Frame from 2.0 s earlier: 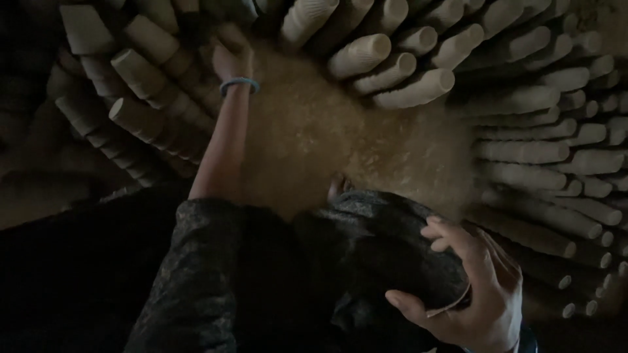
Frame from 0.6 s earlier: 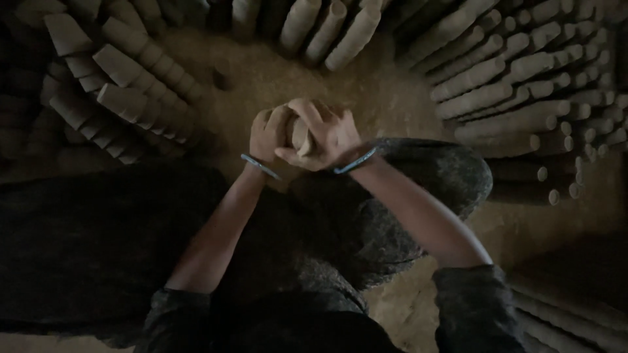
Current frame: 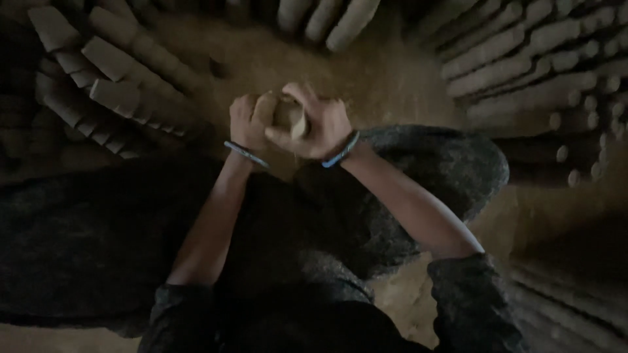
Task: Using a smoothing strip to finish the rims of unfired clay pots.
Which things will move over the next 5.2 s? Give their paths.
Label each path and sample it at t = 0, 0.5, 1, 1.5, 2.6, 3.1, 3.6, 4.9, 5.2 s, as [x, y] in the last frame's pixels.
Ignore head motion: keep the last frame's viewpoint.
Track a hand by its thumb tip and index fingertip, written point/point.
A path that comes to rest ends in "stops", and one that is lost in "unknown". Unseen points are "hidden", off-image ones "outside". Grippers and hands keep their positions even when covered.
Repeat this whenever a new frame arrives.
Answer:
smoothing strip: [299, 126] [301, 134] [296, 125] [312, 115] [326, 118] [304, 122] [302, 134] [310, 124] [325, 139]
unfired clay pot: [284, 114] [302, 118] [298, 108] [309, 110] [277, 103] [292, 113] [299, 121] [307, 108] [312, 125]
left hand: [275, 102]/[276, 100] [275, 98]/[278, 101] [281, 91]/[288, 100] [276, 100]/[275, 106] [259, 81]/[279, 91] [274, 98]/[272, 109] [290, 111]/[279, 103] [268, 96]/[273, 114] [278, 105]/[275, 119]
right hand: [268, 131]/[281, 92] [273, 138]/[288, 91] [297, 127]/[281, 99] [286, 109]/[282, 97] [287, 132]/[314, 48] [277, 128]/[288, 101] [273, 145]/[288, 98] [286, 122]/[289, 104] [295, 90]/[279, 112]

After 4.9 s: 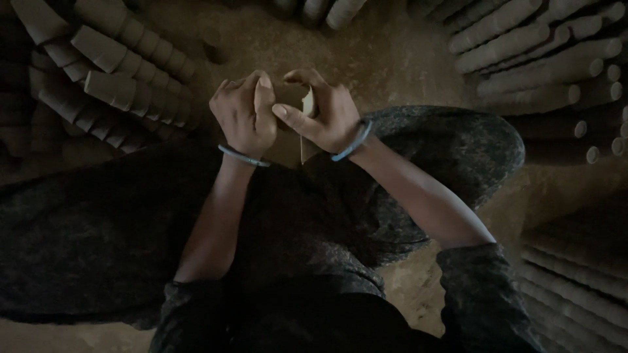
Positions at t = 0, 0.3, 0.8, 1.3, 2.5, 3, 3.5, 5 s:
smoothing strip: [308, 108] [324, 123] [311, 101] [292, 118] [330, 88] [330, 101] [319, 99] [341, 127]
unfired clay pot: [286, 102] [297, 120] [284, 108] [276, 109] [243, 112] [252, 109] [252, 109] hidden
unfired clay pot: [214, 51] [214, 51] [214, 51] [214, 51] [214, 51] [211, 36] [225, 30] hidden
left hand: [261, 80]/[268, 99] [272, 89]/[271, 105] [274, 88]/[289, 90] [283, 99]/[287, 92] [257, 118]/[256, 103] [218, 65]/[214, 38] [191, 34]/[205, 40] [296, 81]/[291, 94]
right hand: [282, 108]/[284, 87] [289, 72]/[274, 96] [281, 94]/[287, 48] [267, 111]/[277, 52] [303, 90]/[306, 61] [299, 111]/[299, 68] [287, 112]/[303, 53] [314, 76]/[298, 83]

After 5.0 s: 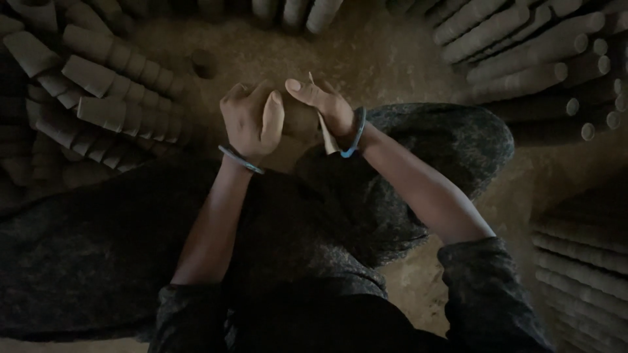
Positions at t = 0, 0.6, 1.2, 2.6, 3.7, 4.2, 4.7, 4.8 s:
smoothing strip: [325, 129] [320, 132] [313, 109] [326, 81] [310, 120] [313, 103] [316, 87] [306, 90]
unfired clay pot: [294, 113] [291, 106] [292, 98] [236, 112] [245, 93] [245, 93] hidden hidden
unfired clay pot: [203, 63] [203, 63] [203, 63] [203, 63] [204, 46] outside [224, 40] [254, 56]
left hand: [276, 89]/[274, 102] [277, 89]/[278, 101] [277, 94]/[278, 95] [252, 117]/[249, 108] [213, 80]/[222, 58] [191, 45]/[190, 30] [211, 48]/[251, 38] [240, 58]/[274, 49]
right hand: [292, 83]/[280, 90] [298, 87]/[290, 101] [292, 97]/[288, 89] [297, 87]/[316, 35] [280, 135]/[291, 68] [281, 117]/[295, 50] [281, 88]/[311, 19] [269, 96]/[303, 21]

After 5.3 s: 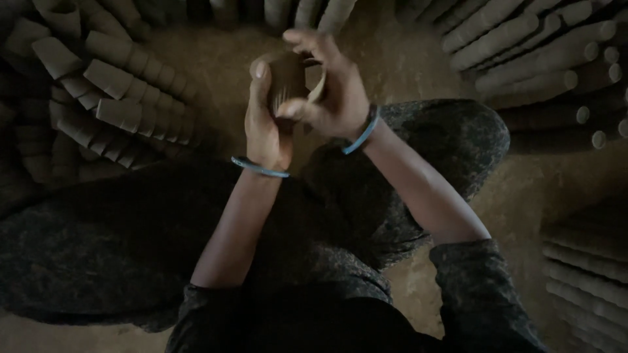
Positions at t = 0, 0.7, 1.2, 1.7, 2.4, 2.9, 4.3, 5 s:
smoothing strip: [317, 90] [320, 67] [310, 76] [305, 86] [294, 144] [324, 122] [319, 139] [292, 124]
unfired clay pot: [285, 82] [282, 100] [264, 90] [260, 85] [270, 116] [307, 118] [285, 116] [275, 115]
left hand: [258, 76]/[286, 60] [275, 89]/[280, 74] [269, 89]/[276, 69] [260, 88]/[270, 69] [268, 96]/[284, 81] [286, 108]/[294, 99] [262, 96]/[265, 106] [270, 96]/[269, 96]
right hand: [284, 113]/[294, 35] [286, 65]/[295, 52] [280, 70]/[295, 53] [268, 83]/[290, 35] [267, 158]/[261, 88] [299, 68]/[288, 53] [280, 89]/[276, 82] [268, 116]/[274, 88]

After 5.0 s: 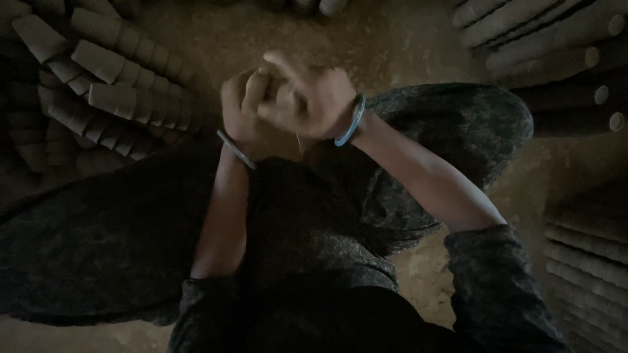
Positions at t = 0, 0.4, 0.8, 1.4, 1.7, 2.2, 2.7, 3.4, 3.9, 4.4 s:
smoothing strip: [293, 106] [318, 126] [339, 102] [331, 98] [332, 104] [332, 108] [281, 133] [292, 100] [313, 120] [312, 137]
unfired clay pot: [279, 100] [285, 112] [236, 86] [246, 96] stops
unfired clay pot: [111, 99] [111, 99] [111, 99] [111, 99] [111, 99] [87, 105] [240, 87] [272, 99] [278, 108] [269, 119]
left hand: [270, 75]/[268, 75] [258, 85]/[263, 101] [208, 68]/[232, 67] [261, 94]/[249, 82] [183, 75]/[138, 66] [99, 87]/[83, 98] [219, 73]/[233, 56] [261, 85]/[267, 76] [259, 75]/[262, 77] [531, 277]/[537, 255]
right hand: [268, 98]/[273, 66] [283, 72]/[268, 92] [327, 36]/[307, 25] [319, 51]/[302, 23] [315, 61]/[303, 28] [293, 83]/[289, 51] [257, 134]/[252, 64] [260, 87]/[258, 55] [277, 64]/[261, 75] [267, 84]/[259, 81]

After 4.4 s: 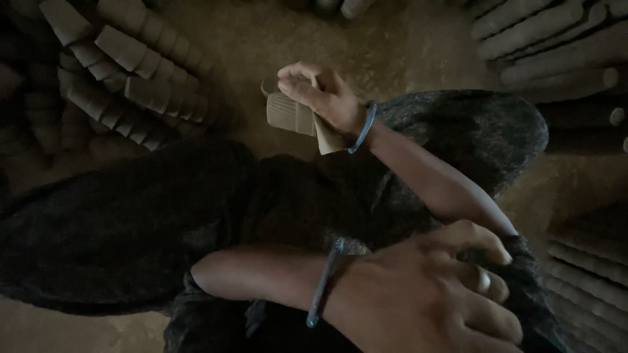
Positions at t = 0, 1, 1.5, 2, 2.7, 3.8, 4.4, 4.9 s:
smoothing strip: [327, 135] [304, 126] [324, 128] [312, 120] [311, 129] [348, 89] [343, 83] [337, 87]
unfired clay pot: [290, 114] [285, 103] [306, 106] [297, 110] [298, 108] [276, 83] [278, 93] [278, 93]
left hand: [536, 290]/[543, 269] [273, 79]/[289, 91] [279, 83]/[285, 93] [277, 93]/[277, 89] [284, 99]/[275, 97] [273, 87]/[271, 67] [156, 78]/[124, 68] [139, 80]/[120, 78]
right hand: [287, 79]/[278, 75] [280, 128]/[277, 72] [297, 97]/[294, 67] [285, 99]/[284, 74] [285, 93]/[287, 73] [323, 68]/[337, 21] [314, 81]/[330, 25] [306, 92]/[321, 37]

